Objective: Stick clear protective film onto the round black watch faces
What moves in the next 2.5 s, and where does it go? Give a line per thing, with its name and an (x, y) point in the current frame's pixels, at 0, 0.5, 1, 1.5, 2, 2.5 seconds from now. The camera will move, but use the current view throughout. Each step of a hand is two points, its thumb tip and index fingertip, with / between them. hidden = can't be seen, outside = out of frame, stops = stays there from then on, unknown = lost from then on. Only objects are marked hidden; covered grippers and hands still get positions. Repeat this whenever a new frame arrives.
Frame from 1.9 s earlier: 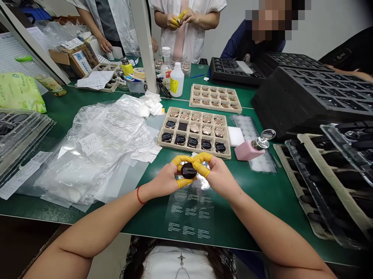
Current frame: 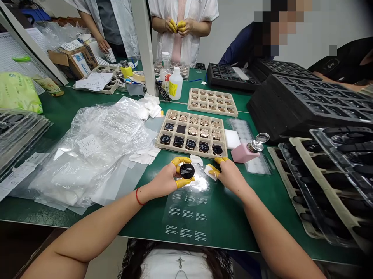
round black watch face: (187, 170) (187, 171) (187, 171) (185, 171) (187, 168) (185, 123)
small white scraper card with yellow edge: (211, 171) (212, 172) (220, 158) (191, 162) (208, 164) (205, 167)
left hand: (195, 181)/(192, 164) (194, 181)/(191, 164) (194, 181)/(192, 165) (193, 179)/(192, 164) (193, 178)/(190, 162) (187, 169)/(186, 157)
right hand: (212, 170)/(214, 165) (211, 173)/(214, 170) (218, 162)/(215, 160) (194, 164)/(189, 162) (210, 159)/(207, 159) (185, 125)/(183, 122)

